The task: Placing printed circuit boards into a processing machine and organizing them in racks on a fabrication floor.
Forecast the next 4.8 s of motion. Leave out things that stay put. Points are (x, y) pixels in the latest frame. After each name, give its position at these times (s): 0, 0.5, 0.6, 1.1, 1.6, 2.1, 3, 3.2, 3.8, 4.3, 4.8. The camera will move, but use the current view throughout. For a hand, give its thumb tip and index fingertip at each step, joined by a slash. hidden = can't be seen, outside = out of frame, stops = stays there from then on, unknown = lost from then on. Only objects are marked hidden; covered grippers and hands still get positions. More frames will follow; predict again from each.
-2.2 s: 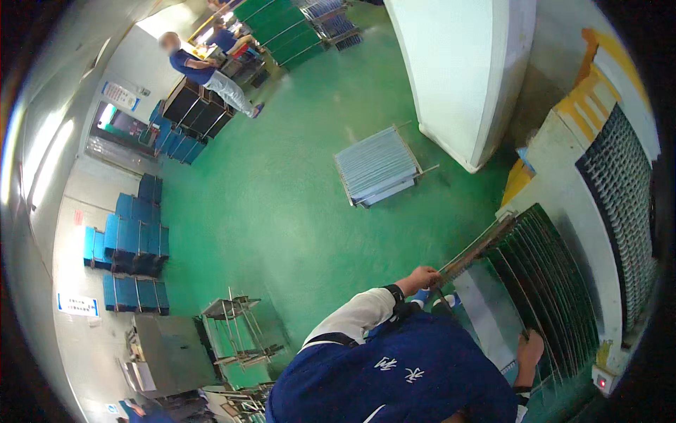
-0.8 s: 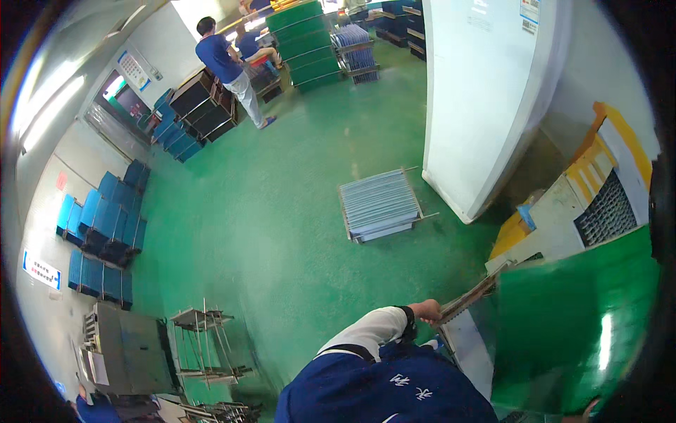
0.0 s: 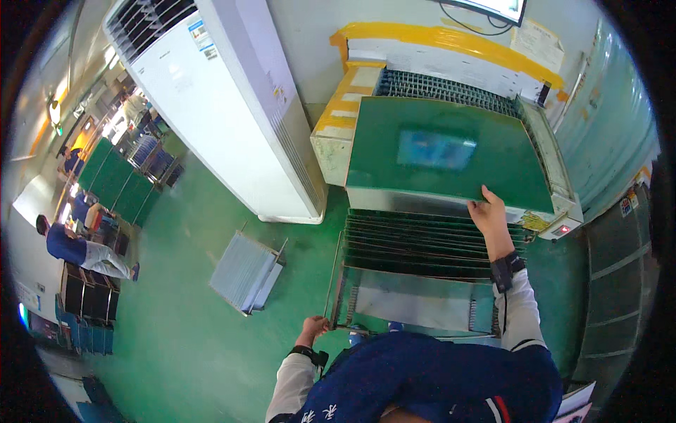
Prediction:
green circuit board panel: (444, 151) (449, 129) (446, 127) (446, 123) (441, 112) (444, 102) (445, 94) stops
green circuit board panel: hidden hidden hidden hidden hidden hidden (359, 322) (359, 322) (359, 322) (377, 306) (365, 314)
right hand: (485, 187)/(482, 185) (474, 148)/(471, 150) (472, 145)/(463, 151) (458, 153)/(465, 144) (455, 138)/(459, 128) (457, 132)/(460, 121) (418, 290)/(413, 277) (417, 290)/(413, 276) (414, 304)/(411, 291) (426, 288)/(432, 281) (439, 285)/(443, 276)

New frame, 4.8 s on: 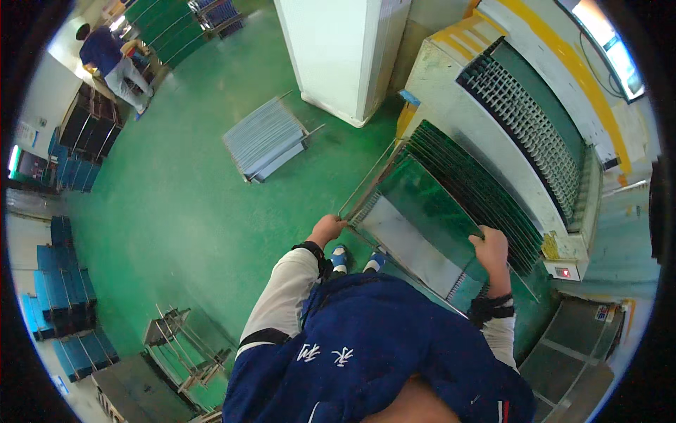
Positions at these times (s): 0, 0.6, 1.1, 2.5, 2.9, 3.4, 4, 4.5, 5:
green circuit board panel: (435, 217) (561, 160) (561, 145) (559, 135) (555, 131) (551, 129) (549, 119) stops
green circuit board panel: hidden hidden hidden hidden hidden hidden (457, 207) (432, 216) (429, 215)
left hand: (346, 222)/(341, 225) (342, 223)/(336, 228) (336, 223)/(332, 227) (330, 225)/(328, 231) (330, 224)/(327, 230) (331, 225)/(325, 232) (338, 225)/(333, 228) (343, 224)/(336, 228) (346, 222)/(341, 224)
right hand: (473, 239)/(479, 233) (580, 240)/(582, 231) (549, 205)/(548, 202) (528, 174)/(522, 173) (528, 171)/(521, 171) (528, 168)/(520, 169) (469, 226)/(469, 215) (463, 231)/(467, 227) (461, 231)/(467, 223)

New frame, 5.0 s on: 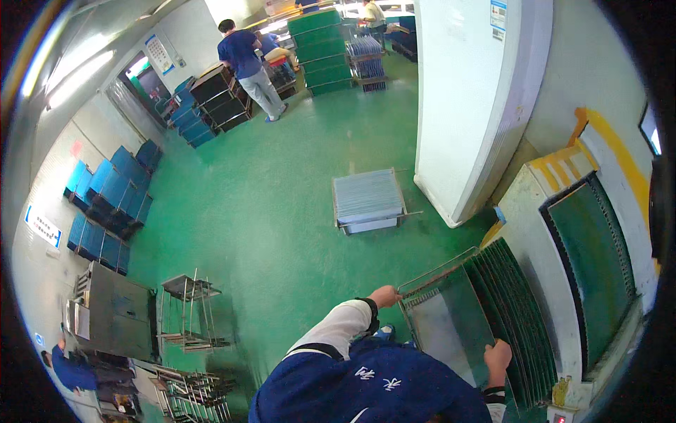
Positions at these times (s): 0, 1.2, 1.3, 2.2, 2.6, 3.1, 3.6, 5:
left hand: (401, 299)/(396, 299) (402, 300)/(398, 298) (404, 299)/(399, 299) (403, 299)/(398, 299) (405, 299)/(398, 302) (404, 298)/(403, 285) stops
right hand: (489, 347)/(497, 343) (490, 347)/(500, 344) (491, 348)/(501, 345) (492, 345)/(503, 342) (496, 344)/(507, 339) stops

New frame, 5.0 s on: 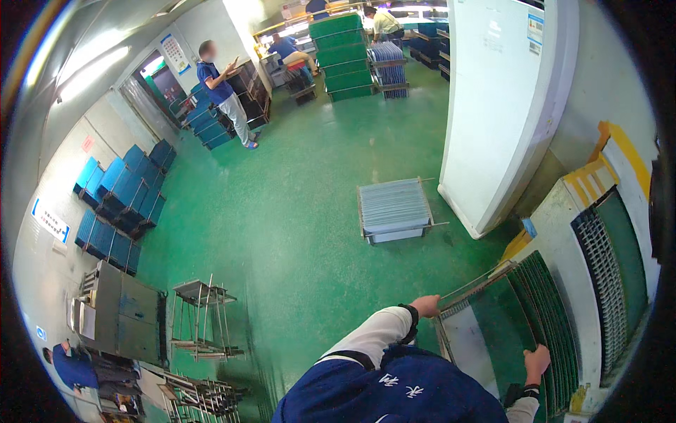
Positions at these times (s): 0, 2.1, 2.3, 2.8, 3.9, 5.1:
green circuit board panel: (507, 333) (504, 334) (502, 337) (530, 339) (610, 285) (616, 290)
left hand: (437, 312)/(437, 301) (440, 310)/(440, 308) (441, 311)/(442, 308) (441, 312)/(442, 308) (431, 306)/(427, 304) (422, 307)/(421, 302)
right hand: (528, 354)/(539, 349) (522, 357)/(530, 354) (516, 360)/(523, 359) (562, 369)/(572, 364) (591, 332)/(589, 334) (594, 322)/(586, 321)

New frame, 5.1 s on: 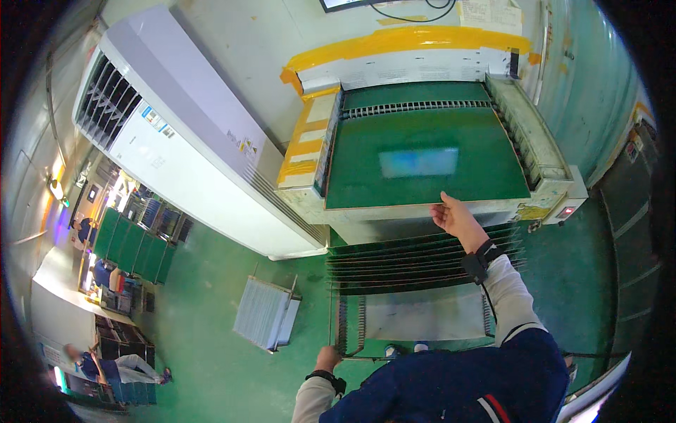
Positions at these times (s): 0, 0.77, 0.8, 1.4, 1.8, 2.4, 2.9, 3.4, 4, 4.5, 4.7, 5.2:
green circuit board panel: (423, 157) (423, 149) (423, 150) (409, 150) (409, 150) (409, 150) (421, 134) (424, 130) (412, 121) stops
right hand: (444, 192)/(437, 204) (441, 190)/(431, 198) (441, 189)/(431, 197) (415, 271)/(414, 268) (417, 297)/(413, 288) (402, 276)/(403, 274) (431, 186)/(432, 165) (432, 182)/(435, 161) (412, 252)/(409, 233) (418, 304)/(419, 294) (417, 300)/(423, 293) (416, 297)/(427, 291)

